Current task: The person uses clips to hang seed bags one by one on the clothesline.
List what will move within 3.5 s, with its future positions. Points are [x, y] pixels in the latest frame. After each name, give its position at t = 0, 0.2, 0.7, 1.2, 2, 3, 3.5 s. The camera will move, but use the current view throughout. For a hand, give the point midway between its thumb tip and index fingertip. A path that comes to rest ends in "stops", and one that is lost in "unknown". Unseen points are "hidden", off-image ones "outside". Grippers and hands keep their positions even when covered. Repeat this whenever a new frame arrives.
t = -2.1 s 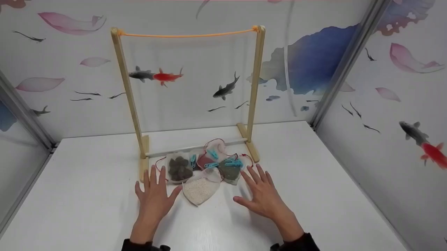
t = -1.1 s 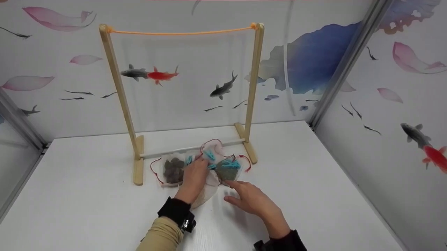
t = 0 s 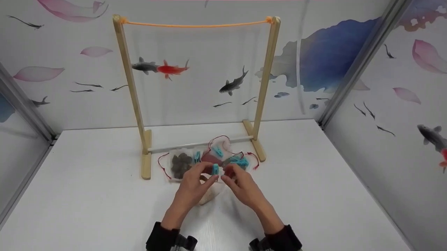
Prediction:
mesh bag of white seeds: [209, 193] [209, 193] [209, 193] [209, 193] [215, 192] [170, 129] [157, 70]
blue clothespin: [216, 169] [214, 168] [218, 172] [232, 163] [229, 169] [209, 95] [172, 33]
left hand: [221, 172] [221, 167] [222, 171] [216, 165] [219, 176] [180, 107] [159, 52]
right hand: [224, 174] [223, 177] [227, 178] [239, 172] [239, 173] [221, 100] [186, 41]

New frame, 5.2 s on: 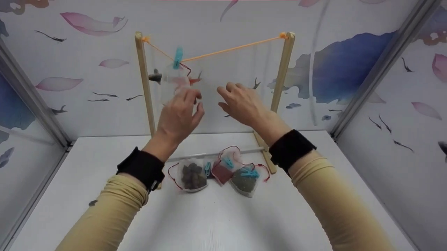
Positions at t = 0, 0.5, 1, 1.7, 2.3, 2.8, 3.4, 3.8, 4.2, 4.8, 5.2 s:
mesh bag of large brown seeds: [193, 175] [193, 175] [193, 175] [193, 175] [193, 175] [193, 175] [196, 174] [196, 184] [196, 191] [199, 185] [207, 184]
blue clothespin: [207, 169] hidden hidden [218, 175] [224, 180] [225, 180] [228, 177] [228, 179] [227, 179] [230, 179] [237, 167]
left hand: [203, 102] [213, 165] [214, 167] [223, 174] [225, 177] [228, 178] [202, 180] [196, 184] [197, 182] [201, 169] [208, 168]
right hand: [223, 100] [234, 178] [228, 197] [227, 183] [231, 188] [234, 186] [237, 184] [238, 185] [237, 185] [239, 185] [248, 172]

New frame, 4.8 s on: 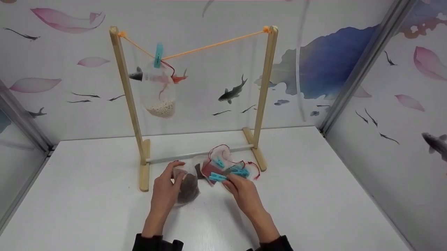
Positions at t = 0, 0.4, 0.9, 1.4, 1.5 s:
mesh bag of large brown seeds: [186, 185] [193, 183] [199, 148] [189, 98] [186, 94]
blue clothespin: [218, 178] [224, 165] [215, 100] [196, 53] [195, 49]
left hand: [189, 169] [195, 167] [206, 130] [194, 77] [191, 71]
right hand: [228, 184] [236, 170] [228, 103] [208, 57] [207, 54]

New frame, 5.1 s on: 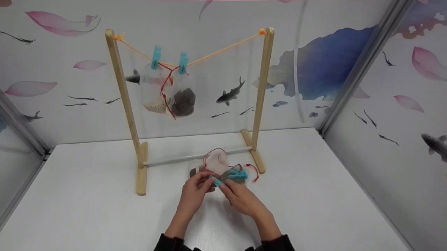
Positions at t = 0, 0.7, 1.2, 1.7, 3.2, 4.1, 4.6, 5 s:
mesh bag of red seeds: [214, 164] [214, 164] [214, 164] [214, 164] [203, 198] [217, 170] [204, 115] [205, 91]
blue clothespin: [217, 182] [218, 181] [218, 181] [221, 177] [227, 172] [234, 114] [214, 62] [208, 55]
left hand: [219, 176] [218, 177] [219, 177] [218, 178] [203, 184] [221, 155] [208, 99] [207, 74]
right hand: [226, 190] [226, 189] [226, 190] [231, 184] [237, 180] [246, 124] [229, 70] [219, 58]

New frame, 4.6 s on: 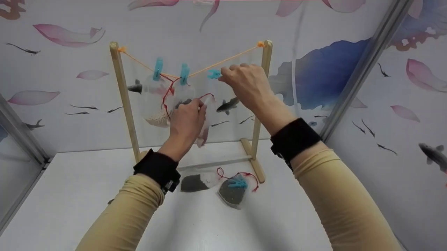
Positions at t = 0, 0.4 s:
mesh bag of red seeds: [204, 125] [207, 104]
left hand: [208, 109] [207, 85]
right hand: [228, 81] [219, 70]

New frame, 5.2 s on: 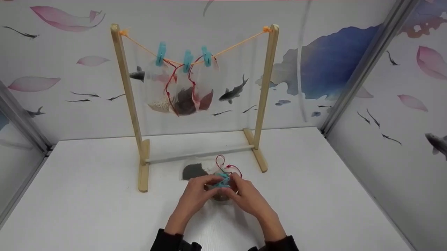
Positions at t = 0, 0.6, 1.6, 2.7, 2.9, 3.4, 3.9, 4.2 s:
mesh bag of fine dark gray seeds: [198, 171] [198, 171] [198, 171] [193, 181] [192, 178] [191, 174] [218, 168] [223, 132]
blue clothespin: [221, 185] [225, 185] [229, 184] [227, 181] [228, 181] [233, 179] [247, 118] [244, 73]
left hand: [227, 184] [227, 187] [216, 179] [193, 186] [190, 180] [191, 172] [218, 153] [224, 117]
right hand: [226, 186] [229, 192] [234, 188] [232, 187] [231, 187] [235, 182] [253, 123] [254, 81]

